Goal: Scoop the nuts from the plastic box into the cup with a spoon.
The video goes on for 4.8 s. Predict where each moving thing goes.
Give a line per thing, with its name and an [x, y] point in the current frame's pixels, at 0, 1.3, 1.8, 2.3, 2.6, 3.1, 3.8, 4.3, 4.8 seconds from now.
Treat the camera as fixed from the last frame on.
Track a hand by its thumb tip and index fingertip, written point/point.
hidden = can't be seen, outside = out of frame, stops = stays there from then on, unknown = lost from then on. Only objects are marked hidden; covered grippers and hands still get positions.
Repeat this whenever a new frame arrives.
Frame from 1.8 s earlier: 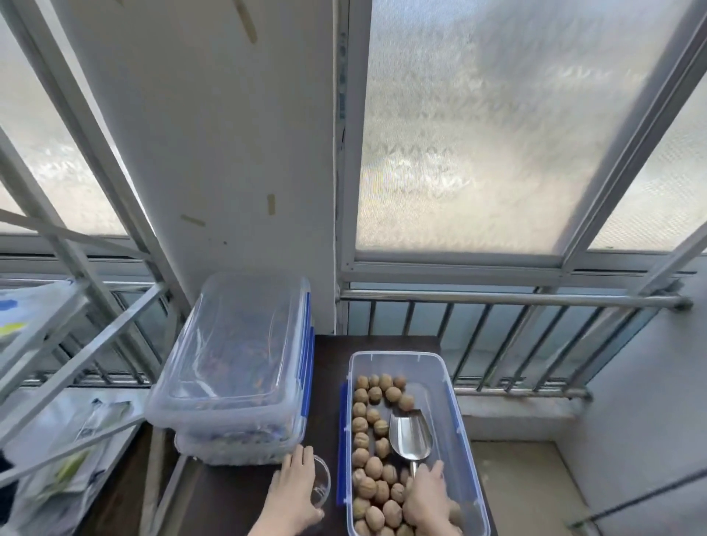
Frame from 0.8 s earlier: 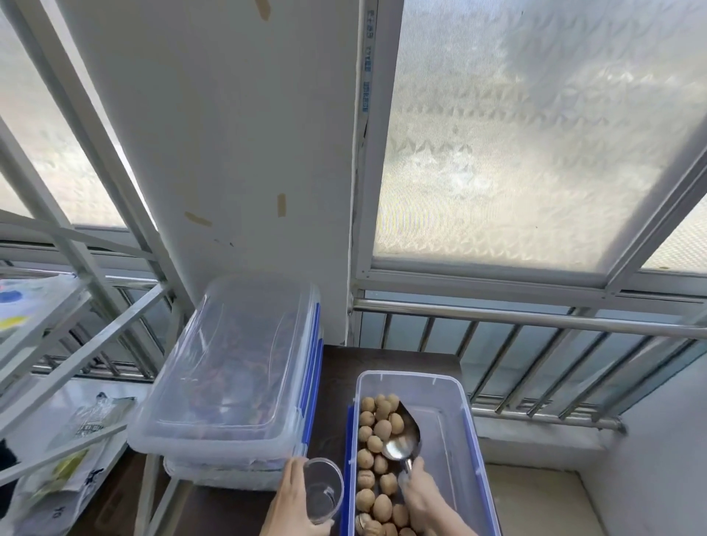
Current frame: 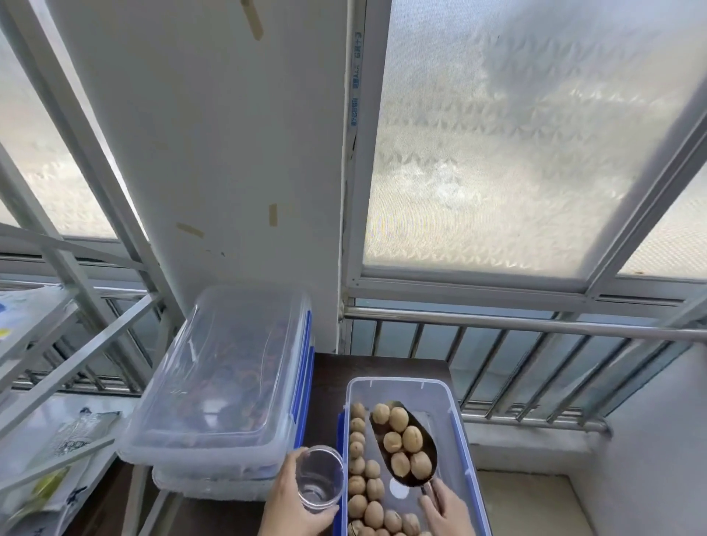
clear plastic cup: [318, 480] [324, 492] [325, 490] [325, 488] [327, 486] [329, 497] [318, 500] [323, 497] [323, 496]
metal scoop: [405, 448] [439, 507] [378, 496] [380, 481] [405, 472] [374, 487] [453, 521] outside hidden
left hand: [344, 519]/[315, 454] [350, 521]/[331, 468] [347, 514]/[330, 470] [345, 518]/[325, 464] [347, 511]/[331, 461] [349, 523]/[334, 460] [344, 525]/[318, 476] [349, 516]/[332, 470] [346, 525]/[329, 475]
right hand: [419, 505]/[408, 473] outside outside/[384, 528] [388, 515]/[382, 522] [441, 517]/[439, 523] [427, 494]/[431, 499] outside/[457, 517] outside unknown

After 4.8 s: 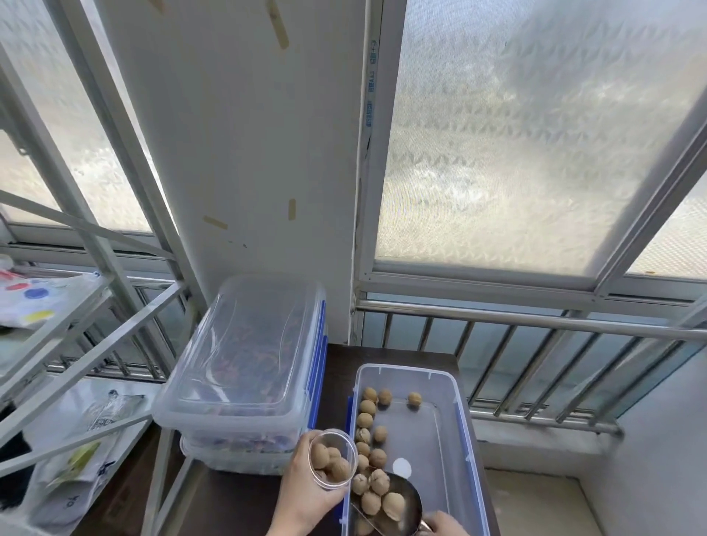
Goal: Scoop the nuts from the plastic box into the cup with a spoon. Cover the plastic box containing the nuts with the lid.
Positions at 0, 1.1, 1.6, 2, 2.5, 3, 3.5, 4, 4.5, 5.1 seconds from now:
clear plastic cup: [331, 461] [334, 461] [332, 460] [331, 459] [332, 456] [331, 456] [312, 477] [308, 482] [307, 489] [307, 489]
metal scoop: hidden [380, 451] [390, 445] [391, 450] [391, 464] [399, 453] [419, 466] [413, 466] stops
left hand: [353, 489]/[337, 444] [358, 486]/[342, 437] [351, 482]/[342, 441] [347, 484]/[340, 441] [343, 485]/[340, 438] [353, 478]/[333, 435] [332, 516]/[312, 456] [325, 521]/[304, 460] [269, 443]/[251, 429] [191, 371]/[175, 375]

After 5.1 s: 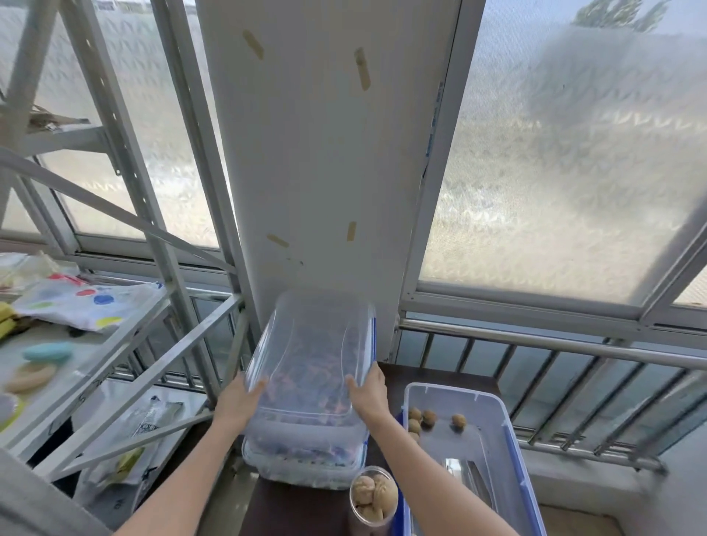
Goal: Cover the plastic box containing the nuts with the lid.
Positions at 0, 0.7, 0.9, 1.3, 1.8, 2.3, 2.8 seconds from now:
translucent plastic lid: [310, 362] [446, 393] [483, 460] [472, 475] [470, 480] [477, 479] [484, 481]
left hand: [267, 377]/[248, 380] [392, 429]/[366, 400] [446, 492]/[416, 457] unknown
right hand: [348, 375]/[375, 362] [501, 423]/[517, 394] [539, 496]/[554, 467] [526, 525]/[541, 498] [524, 527]/[537, 496] [525, 529]/[560, 527] [536, 534]/[546, 526]

